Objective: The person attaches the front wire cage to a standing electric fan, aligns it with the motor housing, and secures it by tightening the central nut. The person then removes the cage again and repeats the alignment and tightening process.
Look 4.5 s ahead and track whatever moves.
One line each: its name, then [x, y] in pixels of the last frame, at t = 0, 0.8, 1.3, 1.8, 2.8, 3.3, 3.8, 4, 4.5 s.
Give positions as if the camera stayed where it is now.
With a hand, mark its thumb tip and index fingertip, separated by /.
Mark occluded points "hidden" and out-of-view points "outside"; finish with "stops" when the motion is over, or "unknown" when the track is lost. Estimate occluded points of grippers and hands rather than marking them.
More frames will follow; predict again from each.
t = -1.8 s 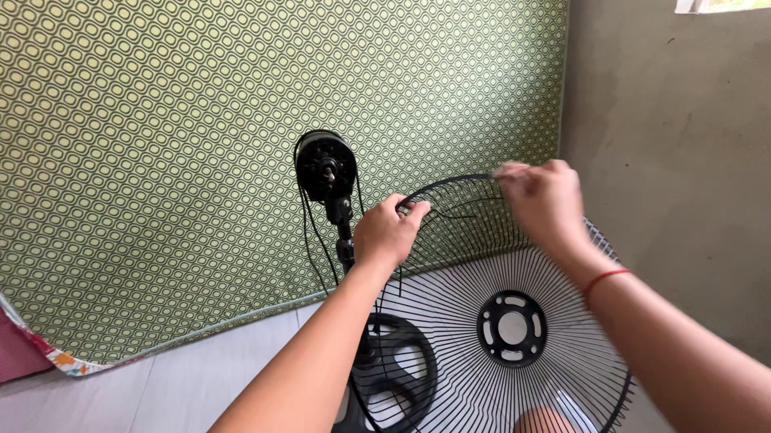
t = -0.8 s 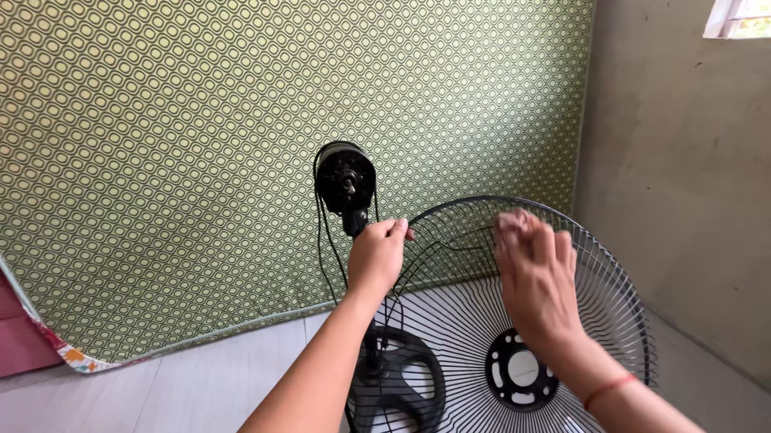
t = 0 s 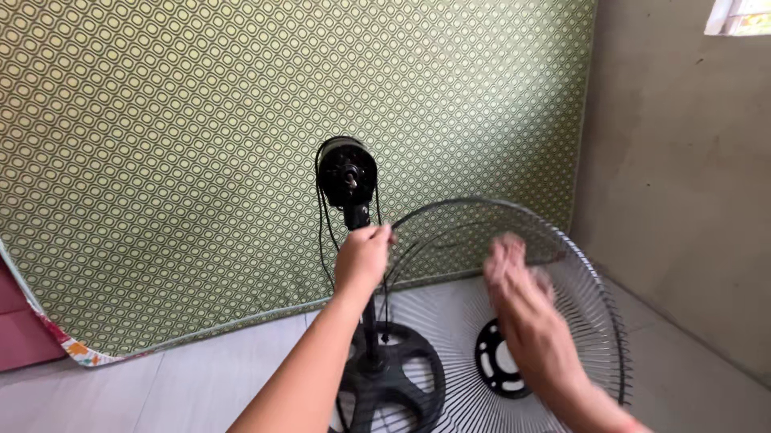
black wire fan cage: [494, 345] [549, 345] [535, 353] [513, 353] [506, 351] [519, 351] stops
small pinkish cleaning rag: [507, 253] [509, 186] [488, 180] [490, 239] [518, 304] [534, 201] [531, 222] [539, 187] [539, 248]
left hand: [388, 225]/[395, 244] [380, 269]/[397, 288] [454, 189]/[451, 203] [423, 205]/[432, 218] [403, 216]/[412, 225] [419, 204]/[426, 217] stops
right hand: [502, 310]/[488, 266] [510, 177]/[511, 180] [492, 176]/[496, 174] [495, 285]/[493, 252] [520, 292]/[519, 296] [508, 203]/[556, 180] [525, 225]/[536, 223] [532, 183]/[543, 186] [536, 255]/[544, 249]

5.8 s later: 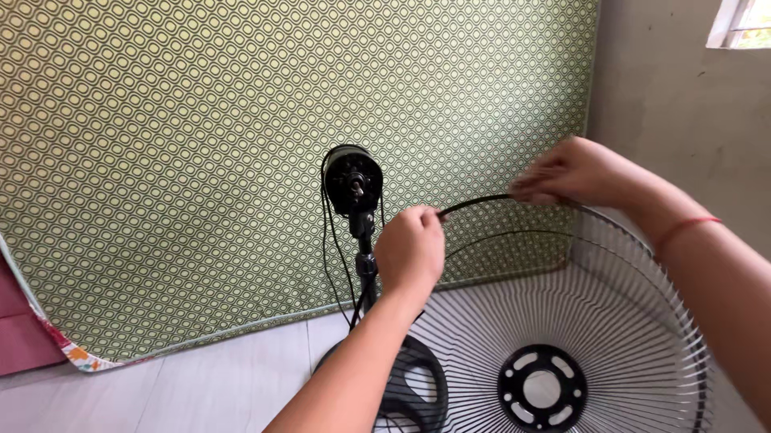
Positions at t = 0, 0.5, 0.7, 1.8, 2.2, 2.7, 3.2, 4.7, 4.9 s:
black wire fan cage: [536, 370] [535, 343] [572, 334] [549, 357] [526, 356] [537, 358] [511, 357] [561, 363] [557, 363]
small pinkish cleaning rag: [532, 189] [581, 168] [557, 153] [518, 187] [558, 189] [525, 186] [612, 246] [540, 181] [531, 183]
left hand: [430, 209]/[437, 218] [399, 200]/[405, 221] [401, 245]/[417, 262] [465, 186]/[463, 221] [423, 202]/[440, 230] [440, 201]/[451, 227] [412, 223]/[416, 242] [479, 195]/[478, 207] [473, 198]/[471, 210]
right hand: [525, 186]/[514, 185] [584, 156]/[573, 164] [552, 147]/[540, 142] [509, 183]/[503, 182] [546, 191]/[534, 186] [517, 189]/[509, 184] [615, 237]/[595, 232] [537, 186]/[532, 177] [521, 183]/[513, 179]

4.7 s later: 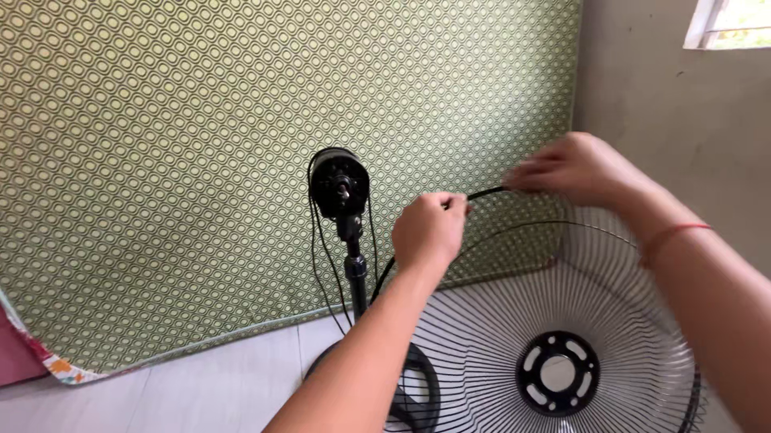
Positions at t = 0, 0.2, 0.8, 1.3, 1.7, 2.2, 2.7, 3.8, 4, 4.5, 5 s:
black wire fan cage: [545, 361] [541, 361] [520, 352] [507, 360] [556, 328] [528, 357] [499, 362] [493, 364] [492, 325] [416, 189] [371, 245]
small pinkish cleaning rag: [523, 182] [513, 184] [610, 226] [605, 237] [585, 165] [513, 189] [588, 226] [586, 226] [571, 165] [561, 112] [510, 204]
left hand: [462, 196]/[462, 208] [456, 199]/[455, 211] [417, 217]/[423, 230] [406, 225]/[413, 238] [390, 240]/[403, 251] [469, 192]/[464, 203] [432, 206]/[435, 219] [409, 209]/[417, 226] [339, 207]/[382, 208] [244, 280]/[286, 260] [206, 305]/[235, 299]
right hand: [519, 186]/[515, 177] [504, 184]/[496, 180] [601, 220]/[598, 227] [602, 225]/[586, 225] [578, 159]/[572, 158] [510, 184]/[502, 180] [575, 212]/[571, 218] [591, 217]/[574, 207] [570, 154]/[563, 155] [558, 128]/[555, 107] [514, 181]/[503, 178]

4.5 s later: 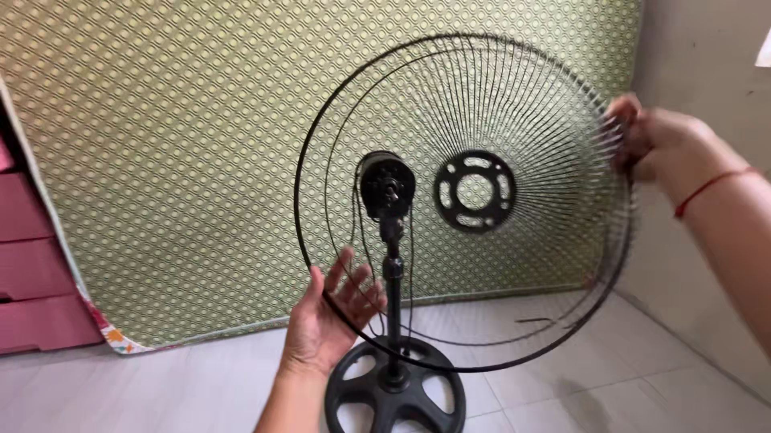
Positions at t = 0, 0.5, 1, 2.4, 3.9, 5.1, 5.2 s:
black wire fan cage: [470, 196] [420, 248] [387, 249] [397, 255] [383, 255] stops
small pinkish cleaning rag: [620, 130] [560, 218] [518, 282] [438, 185] [379, 220] [370, 216] [362, 220]
left hand: [309, 268]/[346, 253] [264, 289]/[289, 287] [257, 300]/[282, 300] [351, 322]/[381, 361] [348, 319]/[343, 373] [338, 314]/[331, 367] [335, 313]/[326, 368]
right hand: [615, 145]/[614, 125] [566, 196]/[556, 192] [524, 263]/[520, 256] [432, 183]/[439, 174] [371, 219]/[376, 220] [364, 216]/[373, 216] [357, 220]/[362, 219]

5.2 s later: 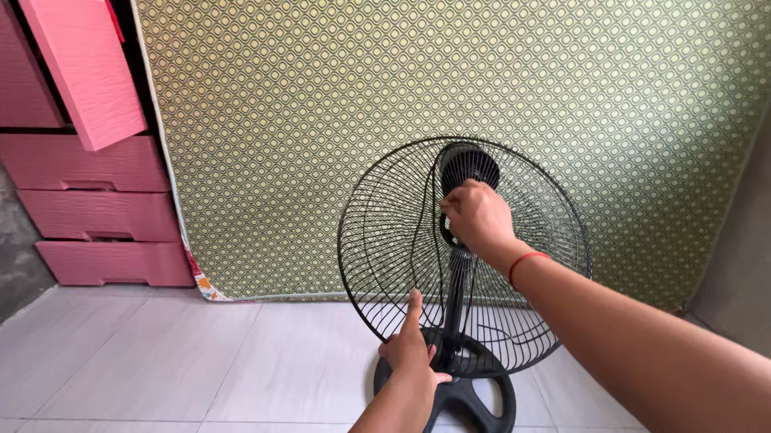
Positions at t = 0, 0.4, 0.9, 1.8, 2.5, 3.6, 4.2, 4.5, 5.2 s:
small pinkish cleaning rag: [449, 207] [458, 225] [463, 245] [477, 248] [483, 273] [482, 242] [485, 281] [489, 231] [510, 293]
left hand: [413, 292]/[395, 342] [418, 295]/[405, 350] [414, 292]/[415, 336] [421, 295]/[405, 352] [427, 295]/[410, 351] [415, 293]/[422, 332] [416, 294]/[414, 331] [417, 295]/[421, 334] [417, 293]/[407, 341]
right hand: [445, 206]/[449, 206] [452, 224]/[457, 232] [460, 247]/[466, 245] [468, 246]/[477, 251] [476, 271]/[488, 269] [477, 243]/[481, 241] [478, 282]/[485, 282] [488, 222]/[495, 226] [504, 297]/[507, 289]

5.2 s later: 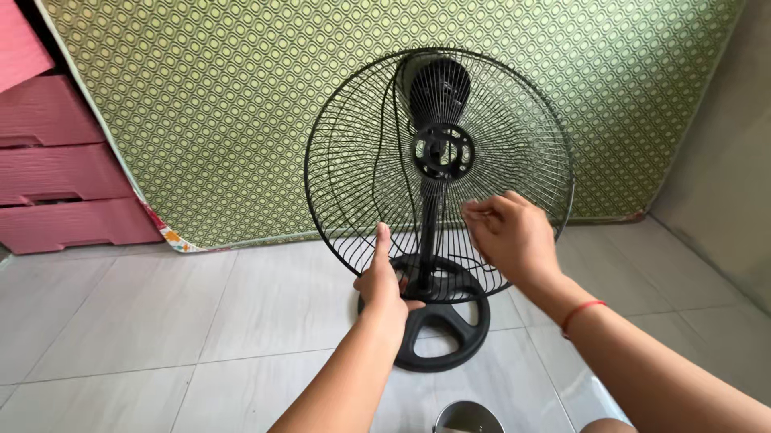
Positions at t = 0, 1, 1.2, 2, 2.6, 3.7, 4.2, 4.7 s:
small pinkish cleaning rag: [477, 214] [472, 259] [466, 245] [467, 211] [495, 117] [464, 211] [462, 157] [461, 199]
left hand: [382, 223]/[378, 272] [383, 221]/[394, 267] [384, 222]/[398, 265] [386, 223]/[395, 271] stops
right hand: [471, 218]/[474, 210] [466, 265]/[475, 261] [463, 253]/[466, 244] [467, 212]/[481, 181] [491, 132]/[489, 134] [483, 226]/[476, 210] [468, 181]/[473, 148] [487, 224]/[479, 193]

